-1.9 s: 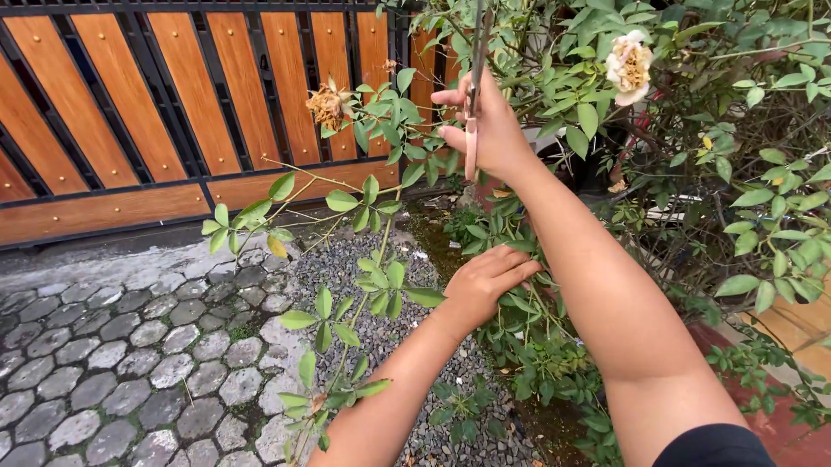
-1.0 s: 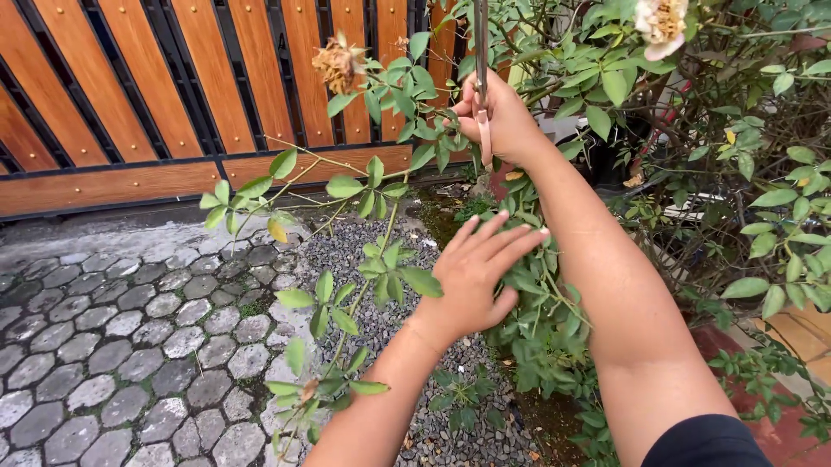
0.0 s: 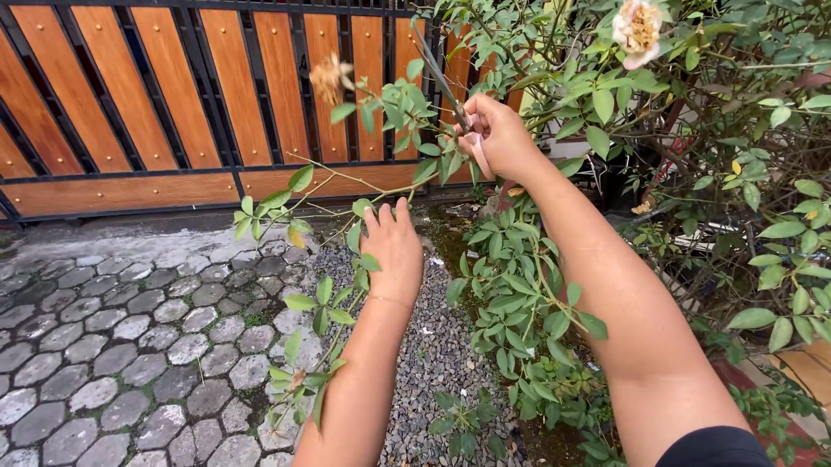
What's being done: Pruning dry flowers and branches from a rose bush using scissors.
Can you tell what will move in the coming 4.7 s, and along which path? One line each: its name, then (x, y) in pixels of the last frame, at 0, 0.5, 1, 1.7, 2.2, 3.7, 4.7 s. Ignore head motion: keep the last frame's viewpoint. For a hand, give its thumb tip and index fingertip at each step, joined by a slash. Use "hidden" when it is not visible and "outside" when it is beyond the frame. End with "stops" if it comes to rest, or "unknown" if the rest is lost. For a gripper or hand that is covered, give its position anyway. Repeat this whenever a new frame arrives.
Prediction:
pink-handled scissors: (462, 119) (486, 66) (414, 200) (329, 193) (323, 169) (308, 200) (625, 158)
long leafy rose branch: (367, 208) (371, 208) (366, 210) (374, 209) (370, 204) (391, 211) (405, 213)
left hand: (401, 229)/(397, 199) (399, 225)/(397, 210) (405, 223)/(396, 214) (404, 231)/(398, 210) (419, 238)/(397, 207) (404, 248)/(396, 214) (393, 231)/(394, 214)
right hand: (461, 137)/(464, 125) (458, 90)/(486, 64) (398, 285)/(394, 279) (318, 201)/(308, 241) (305, 166)/(296, 210) (290, 215)/(293, 261) (647, 186)/(675, 176)

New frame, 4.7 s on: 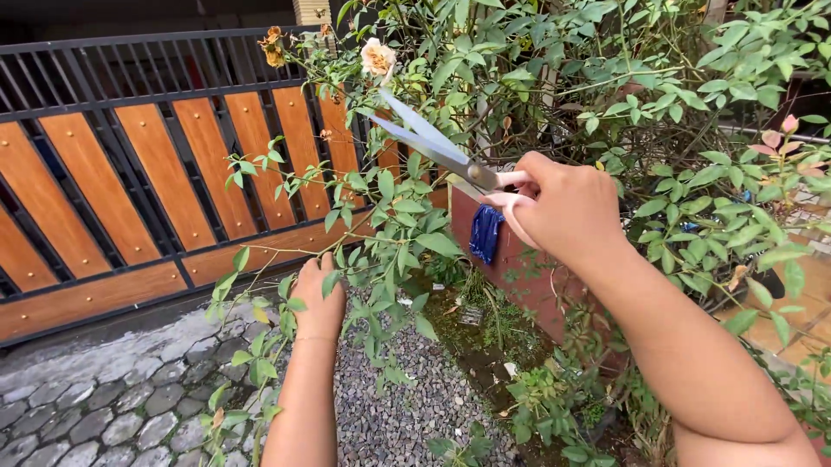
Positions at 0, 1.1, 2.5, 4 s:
pink-handled scissors: (478, 174) (343, 104) (340, 98) (757, 6)
long leafy rose branch: (318, 256) (315, 261) (317, 260) (303, 244)
left hand: (327, 275)/(326, 259) (335, 288)/(325, 264) (333, 290)/(325, 263) (318, 250)/(313, 251)
right hand: (499, 192)/(518, 181) (400, 127)/(403, 120) (395, 103)/(396, 96) outside

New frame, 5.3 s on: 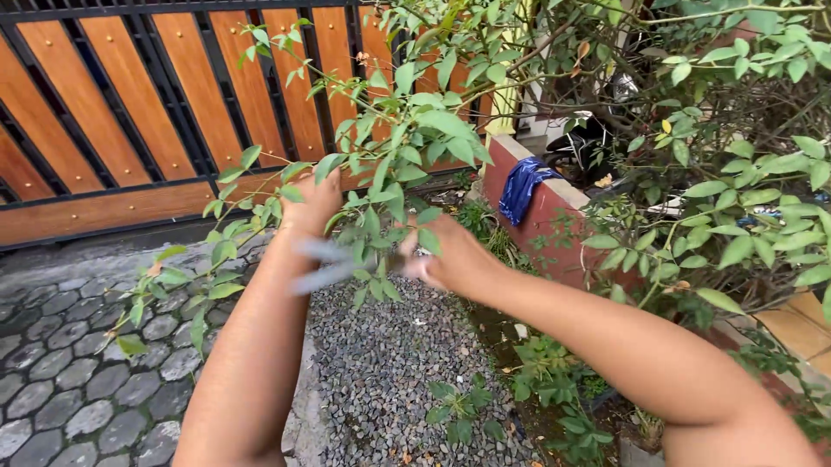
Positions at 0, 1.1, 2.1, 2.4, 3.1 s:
pink-handled scissors: (370, 263) (303, 186) (301, 196) (301, 198) (296, 188)
long leafy rose branch: (305, 171) (282, 201) (293, 197) (283, 200) (251, 162)
left hand: (330, 178)/(331, 176) (343, 187)/(340, 178) (344, 197)/(336, 194) (350, 200)/(329, 167) (366, 286)/(378, 255)
right hand: (425, 267)/(408, 237) (411, 294)/(404, 273) (348, 213)/(351, 198) (344, 191)/(344, 181) (326, 165)/(323, 148)

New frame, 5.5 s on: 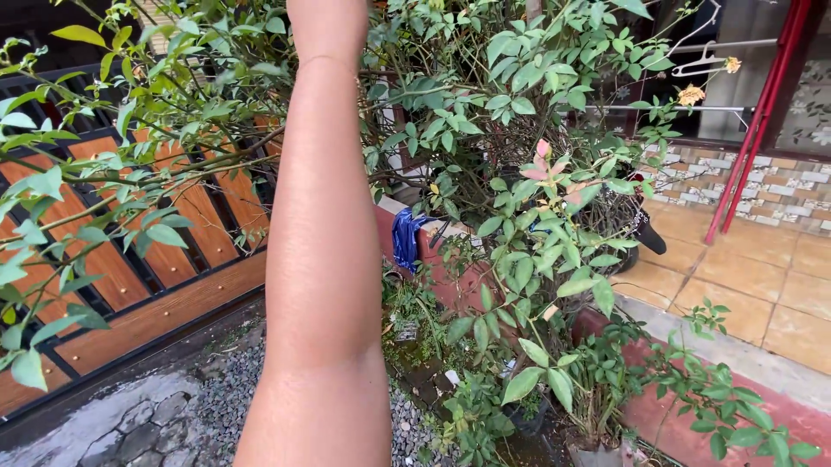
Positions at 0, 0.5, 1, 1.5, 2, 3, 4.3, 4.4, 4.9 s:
pink-handled scissors: hidden outside (641, 108) (507, 44) (462, 17) (399, 17) (430, 12) (431, 14) (437, 19)
dried brown rose head: hidden hidden (352, 8) (308, 21) (308, 13) (331, 18) outside outside outside

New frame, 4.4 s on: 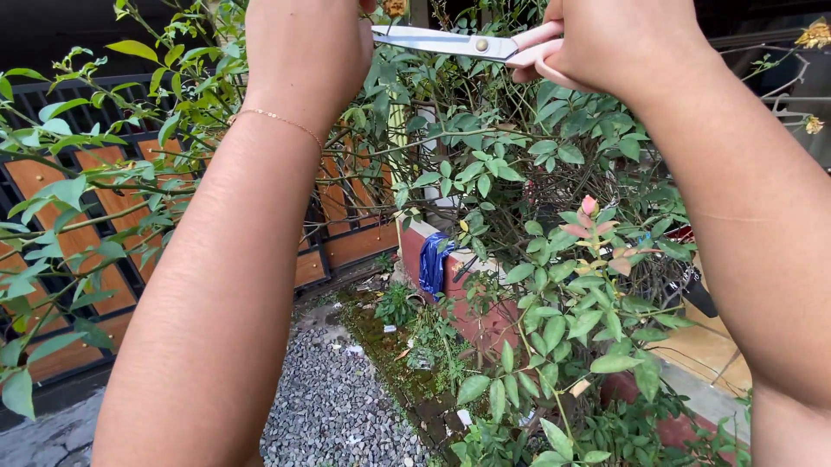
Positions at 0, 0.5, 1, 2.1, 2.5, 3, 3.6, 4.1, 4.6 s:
pink-handled scissors: (482, 45) (488, 50) (473, 51) (479, 59) (479, 41) (460, 33) (454, 36) (457, 39) (483, 15)
dried brown rose head: (392, 8) (376, 5) outside outside (336, 0) (333, 18) (336, 17) (333, 9) hidden
left hand: (358, 18)/(362, 11) (357, 32)/(352, 22) (372, 27)/(355, 8) (347, 1)/outside (338, 29)/outside (326, 25)/(337, 4) (333, 24)/(341, 7) (328, 15)/(336, 3) (328, 1)/outside
right hand: (540, 54)/(556, 38) (545, 73)/(557, 52) (509, 80)/(551, 50) (520, 86)/(556, 59) (525, 56)/(570, 27) (536, 23)/(558, 7) (529, 30)/(553, 16) (531, 34)/(567, 19) (524, 36)/(573, 2)

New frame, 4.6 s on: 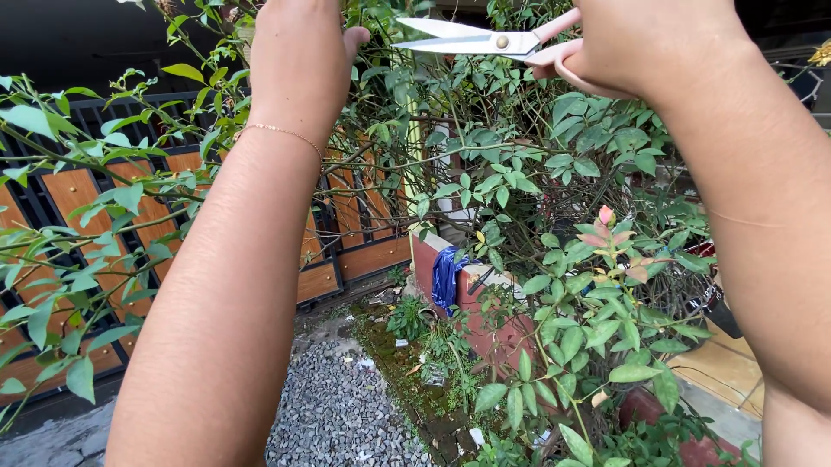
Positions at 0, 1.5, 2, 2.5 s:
pink-handled scissors: (503, 43) (477, 37) (487, 53) (602, 32)
dried brown rose head: hidden (377, 9) (358, 16) hidden
left hand: (361, 30)/outside (379, 19)/(371, 2) (368, 23)/(356, 15) (432, 287)/(421, 282)
right hand: (542, 62)/(587, 32) (527, 41)/(544, 33) (552, 41)/(569, 37) (679, 49)/(700, 52)

